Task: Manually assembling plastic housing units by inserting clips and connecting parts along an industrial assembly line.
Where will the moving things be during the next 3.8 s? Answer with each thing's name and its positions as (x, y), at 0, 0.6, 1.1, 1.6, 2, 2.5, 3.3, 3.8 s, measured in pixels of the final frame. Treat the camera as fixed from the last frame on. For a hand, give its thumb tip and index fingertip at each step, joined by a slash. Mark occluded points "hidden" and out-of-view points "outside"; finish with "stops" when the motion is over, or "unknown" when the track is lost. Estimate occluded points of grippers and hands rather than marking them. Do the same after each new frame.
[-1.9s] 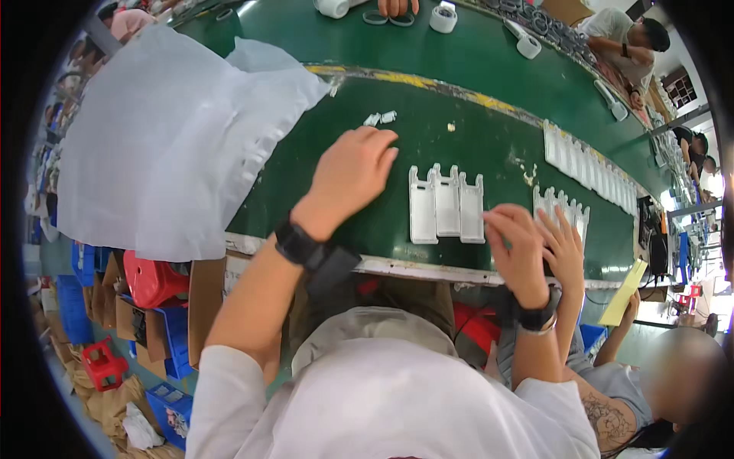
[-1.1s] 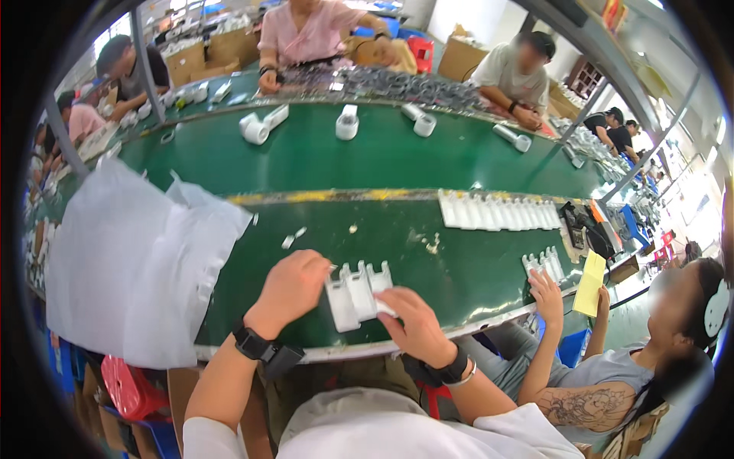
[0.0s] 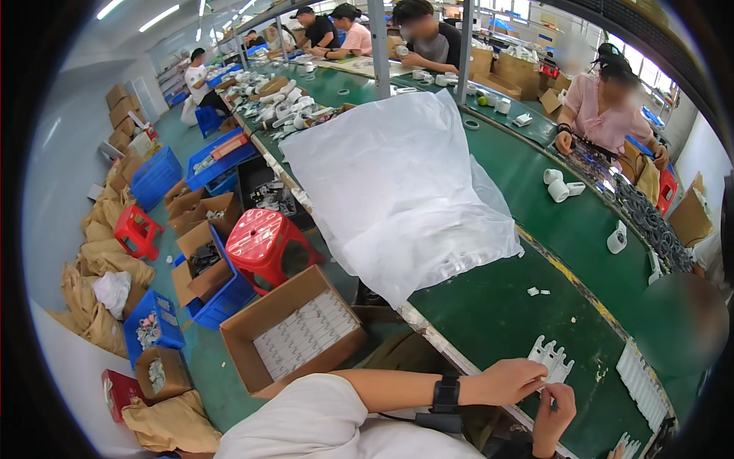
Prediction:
small white clip: (544, 382) (540, 366) (537, 353) hidden hidden hidden hidden hidden
small white clip: (533, 293) (533, 293) (533, 293) (533, 293) hidden hidden (548, 367) hidden
left hand: (536, 390)/(540, 380) (515, 397)/(528, 381) (513, 402)/(528, 388) (514, 397)/(527, 385) (539, 299)/(537, 296) (526, 303)/(524, 302) (523, 395)/(535, 381) (513, 405)/(530, 389)
right hand: (545, 393)/(549, 389) (548, 383)/(551, 381) (541, 356)/(539, 357) (534, 367)/(532, 359) (538, 393)/(541, 387) (534, 407)/(538, 402) (550, 374)/(552, 368) (551, 360)/(549, 362)

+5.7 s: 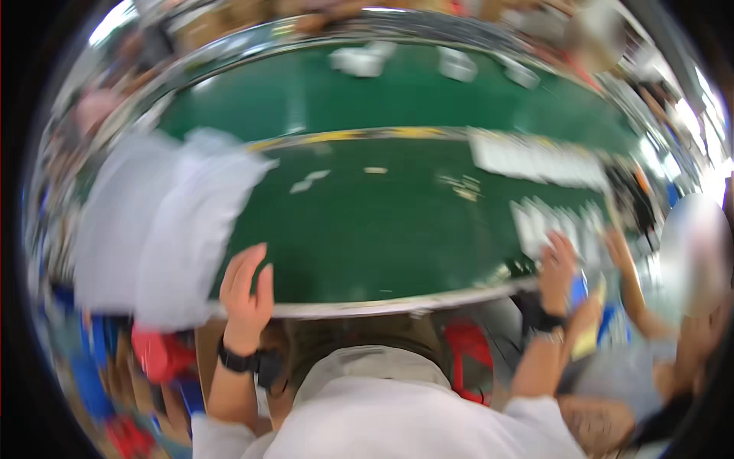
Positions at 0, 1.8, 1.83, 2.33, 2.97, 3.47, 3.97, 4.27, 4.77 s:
white plastic housing: (528, 229) hidden hidden hidden hidden hidden (555, 249) stops
white plastic housing: (547, 225) hidden hidden hidden hidden hidden (568, 247) stops
white plastic housing: (565, 227) hidden hidden hidden hidden hidden (579, 246) stops
translucent plastic bag of parts: (166, 229) (204, 228) (204, 229) (194, 234) (196, 236) (184, 237) (174, 228) stops
bunch of white plastic housings: hidden (194, 182) (194, 182) (200, 181) (190, 188) (122, 188) (113, 180) (215, 213) (364, 246)
left hand: (264, 267)/(261, 250) (175, 224)/(176, 182) (176, 223)/(177, 182) (182, 223)/(192, 190) (173, 220)/(175, 202) (129, 204)/(121, 192) (101, 200)/(105, 179) (204, 222)/(209, 179) (333, 232)/(344, 213)
right hand: (544, 248)/(547, 236) (257, 267)/(237, 241) (257, 267)/(238, 241) (256, 264)/(236, 239) (256, 263)/(237, 239) (240, 249)/(219, 234) (211, 246)/(195, 227) (268, 359)/(239, 300) (421, 341)/(415, 283)

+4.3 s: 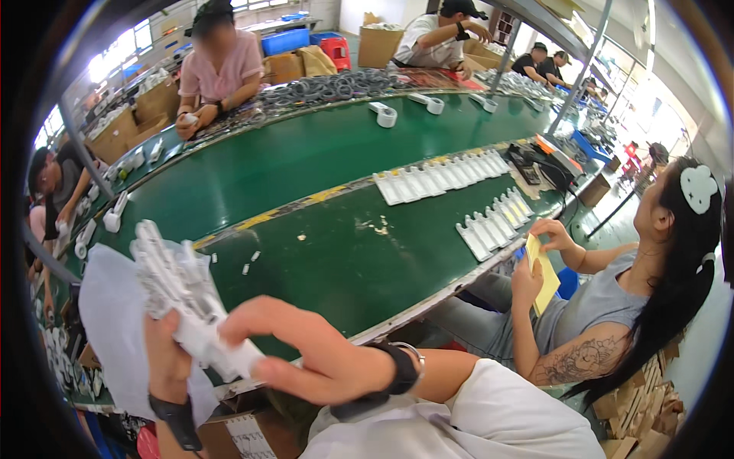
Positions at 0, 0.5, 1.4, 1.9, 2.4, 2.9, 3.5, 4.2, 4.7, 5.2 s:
bunch of white plastic housings: (183, 298) (301, 296) (283, 284) (303, 296) (313, 294) (305, 300) (278, 307) (270, 317) (261, 320) (291, 317)
white plastic housing: hidden hidden (354, 278) (351, 269) (395, 240) (375, 265) stops
white plastic housing: hidden hidden hidden hidden (347, 257) (347, 257) (347, 257) (336, 240) (343, 264) (338, 269)
white plastic housing: hidden hidden hidden hidden (355, 289) (355, 289) (355, 289) (355, 289) (327, 286) (321, 280)
left hand: (174, 315)/(167, 280) (276, 297)/(281, 281) (284, 288)/(284, 278) (311, 308)/(304, 298) (317, 301)/(313, 292) (309, 303)/(306, 292) (272, 320)/(265, 301) (264, 331)/(259, 313) (257, 332)/(251, 312) (293, 326)/(287, 305)
right hand: (253, 382)/(220, 344) (366, 345)/(343, 305) (351, 291)/(351, 275) (350, 293)/(357, 277) (393, 257)/(395, 247) (381, 280)/(375, 261) (353, 316)/(347, 307) (341, 304)/(332, 281) (350, 310)/(347, 303) (323, 339)/(309, 311)

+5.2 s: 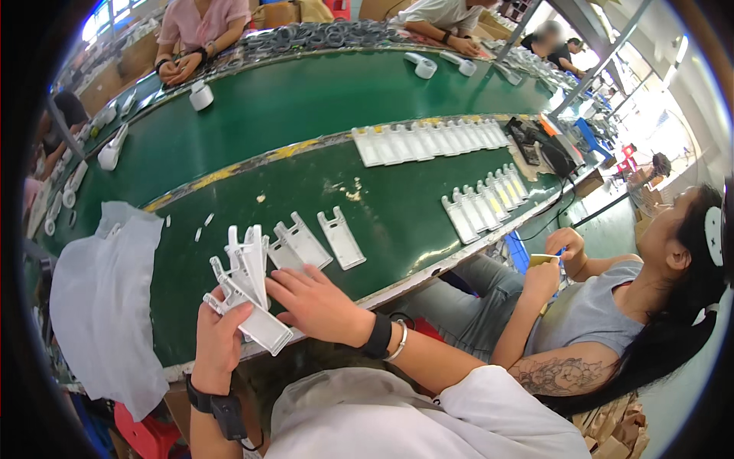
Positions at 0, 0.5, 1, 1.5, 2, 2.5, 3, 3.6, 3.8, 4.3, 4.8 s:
bunch of white plastic housings: (247, 293) (221, 298) (212, 296) (203, 310) (237, 285) (225, 285) (205, 303) (194, 289) hidden hidden hidden
white plastic housing: hidden (261, 276) (265, 266) (276, 254) stops
white plastic housing: hidden hidden hidden (241, 288) (258, 266) (250, 262) stops
white plastic housing: hidden hidden hidden hidden hidden (224, 254) (231, 270) (241, 277) (272, 261) stops
white plastic housing: hidden hidden hidden hidden hidden hidden (213, 319) (220, 272) (212, 301) (211, 300) (225, 293)
white plastic housing: hidden hidden hidden hidden hidden hidden hidden hidden (169, 289) (189, 287) (203, 283)
left hand: (247, 304)/(244, 276) (220, 305)/(225, 277) (215, 303)/(216, 290) (206, 312)/(209, 302) (238, 285)/(239, 287) (219, 283)/(227, 283) (197, 292)/(203, 287) (178, 274)/(192, 273) (155, 268)/(163, 265) (204, 303)/(194, 287) (220, 287)/(217, 277)
right hand: (284, 317)/(269, 285) (284, 307)/(273, 283) (291, 295)/(288, 286) (274, 312)/(270, 308) (286, 294)/(283, 286) (273, 309)/(260, 288) (260, 297)/(257, 293) (271, 305)/(261, 298) (271, 303)/(261, 297) (271, 307)/(259, 299) (271, 308)/(265, 301)

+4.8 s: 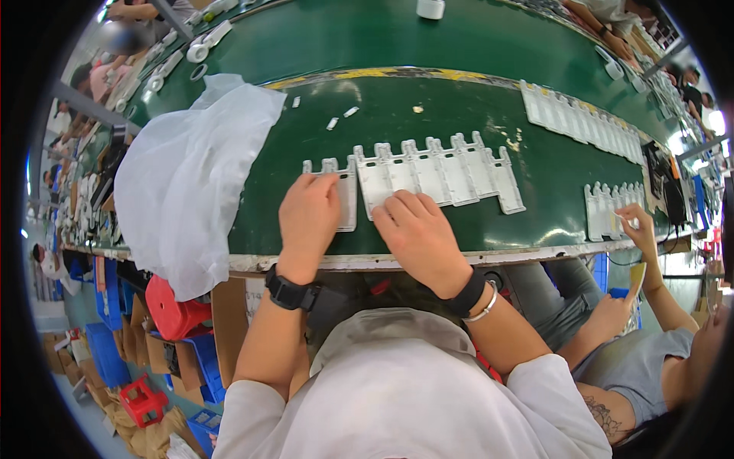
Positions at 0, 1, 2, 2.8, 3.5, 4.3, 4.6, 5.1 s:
white plastic housing: (507, 182) (529, 177) (535, 172) stops
white plastic housing: (343, 195) (390, 180) stops
white plastic housing: (315, 178) (355, 171) (361, 181) stops
small white clip: (333, 123) (333, 123) (424, 197) (525, 156) (525, 157) hidden hidden hidden
small white clip: (351, 111) (351, 111) (351, 111) (351, 111) (351, 111) hidden hidden (413, 211)
left hand: (334, 187)/(334, 176) (363, 172)/(361, 158) (418, 204)/(414, 198) (338, 216)/(329, 191) unknown
right hand: (389, 227)/(385, 217) (528, 211)/(533, 194) (428, 215)/(417, 196) (531, 158)/(532, 158) (528, 163)/(527, 164) (532, 179)/(532, 171) (490, 206)/(489, 197) (416, 228)/(417, 207)

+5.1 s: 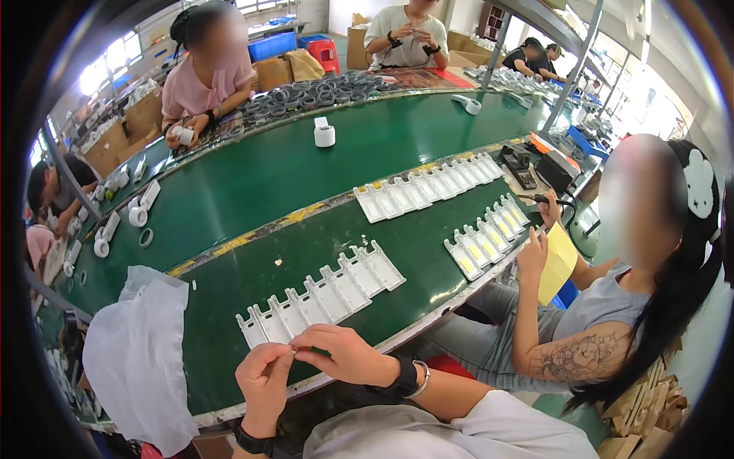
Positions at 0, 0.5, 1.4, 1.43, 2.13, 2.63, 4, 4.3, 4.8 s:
small white clip: (291, 348) (377, 287) hidden hidden hidden hidden hidden hidden hidden
small white clip: (194, 286) (194, 286) (194, 286) (194, 286) (194, 286) (206, 299) (343, 268) (342, 271) hidden
left hand: (288, 355)/(286, 350) (259, 359)/(251, 346) (256, 364)/(249, 355) (256, 364)/(249, 355) (200, 300)/(196, 299) (201, 298)/(199, 296) (241, 363)/(239, 358) (245, 364)/(241, 359) (247, 357)/(244, 353)
right hand: (299, 358)/(291, 345) (361, 289)/(360, 286) (370, 263)/(364, 262) (372, 264)/(364, 262) (358, 265)/(351, 260) (338, 328)/(332, 320) (347, 266)/(346, 270) (350, 272)/(351, 275) (361, 251)/(351, 244)

